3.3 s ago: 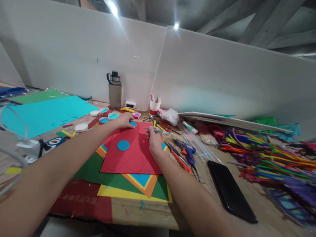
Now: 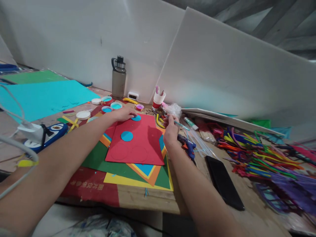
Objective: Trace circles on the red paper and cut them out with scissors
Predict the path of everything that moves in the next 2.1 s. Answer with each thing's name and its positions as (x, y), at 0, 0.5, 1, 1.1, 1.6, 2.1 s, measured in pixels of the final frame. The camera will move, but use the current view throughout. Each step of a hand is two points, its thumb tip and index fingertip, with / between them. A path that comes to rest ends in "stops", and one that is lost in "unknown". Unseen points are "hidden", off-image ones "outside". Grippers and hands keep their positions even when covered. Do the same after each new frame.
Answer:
teal and white pen: (176, 123) (171, 122) (158, 114) (157, 111) (147, 108) (146, 109)
right hand: (171, 114)/(168, 116) (163, 116)/(162, 117) (149, 110)/(148, 113) (146, 109)/(145, 113) (139, 109)/(139, 112) (138, 110)/(138, 112)

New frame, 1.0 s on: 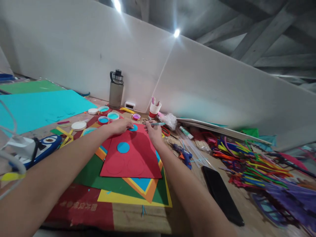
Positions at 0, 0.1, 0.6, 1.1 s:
teal and white pen: (156, 124) (154, 122) (145, 119) (143, 119)
right hand: (147, 121)/(146, 124) (144, 120)/(143, 123) (137, 119)/(136, 122) (136, 120)/(135, 123)

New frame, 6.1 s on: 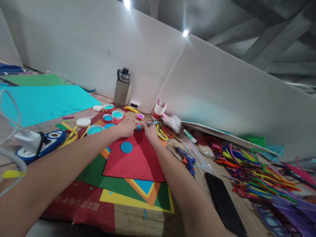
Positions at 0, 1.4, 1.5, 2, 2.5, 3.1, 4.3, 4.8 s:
teal and white pen: (152, 123) (137, 118) (137, 118) (139, 114) (143, 114) (145, 116) hidden hidden
left hand: (132, 130)/(135, 131) (148, 144)/(142, 138) stops
right hand: (143, 122)/(141, 125) (132, 121)/(133, 125) (132, 121)/(133, 124) (133, 119)/(134, 123) (135, 118)/(135, 121) (138, 118)/(138, 122) unknown

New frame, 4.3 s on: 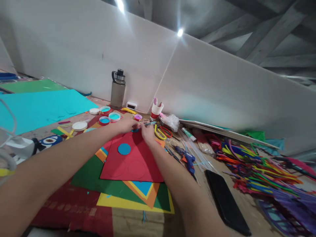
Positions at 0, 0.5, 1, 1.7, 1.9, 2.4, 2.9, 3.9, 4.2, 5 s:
teal and white pen: hidden hidden (140, 126) (138, 125) (138, 125) (140, 127) (144, 129) (161, 128) (162, 133) (158, 134)

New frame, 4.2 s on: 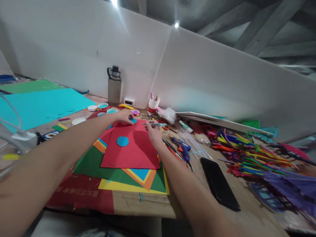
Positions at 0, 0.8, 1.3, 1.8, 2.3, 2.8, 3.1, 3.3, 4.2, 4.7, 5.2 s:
blue paper circle: (122, 141) (122, 141) (122, 141) (123, 142) (121, 138) (119, 114) (119, 116) (120, 119) (120, 121) stops
blue paper circle: (133, 120) (132, 122) (131, 123) (131, 123) (131, 123) (129, 123) (130, 124) (133, 128) (133, 133) stops
teal and white pen: (157, 124) (155, 126) (154, 127) (154, 126) (140, 125) (131, 124) (131, 123) (136, 126) (135, 134) (156, 127) (156, 127)
left hand: (133, 123)/(133, 120) (133, 126)/(134, 120) (135, 121)/(134, 116) (123, 147)/(125, 138) (123, 137)/(122, 135) (120, 113)/(119, 111) (120, 115)/(120, 113) (120, 117)/(121, 115) (120, 123)/(120, 120) (120, 122)/(119, 120) (121, 120)/(121, 119)
right hand: (147, 121)/(147, 123) (145, 124)/(144, 126) (145, 124)/(144, 127) (145, 124)/(144, 126) (134, 121)/(133, 118) (127, 125)/(128, 120) (127, 126)/(129, 119) (130, 130)/(133, 120) (130, 133)/(132, 125) (154, 121)/(153, 119) (153, 121)/(151, 120)

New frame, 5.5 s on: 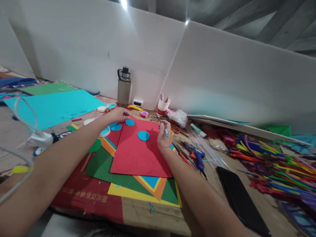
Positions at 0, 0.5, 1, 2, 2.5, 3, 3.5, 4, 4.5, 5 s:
left hand: (129, 117)/(130, 117) (129, 117)/(130, 115) (128, 126)/(131, 119) (130, 124)/(132, 118) (128, 123)/(132, 118) unknown

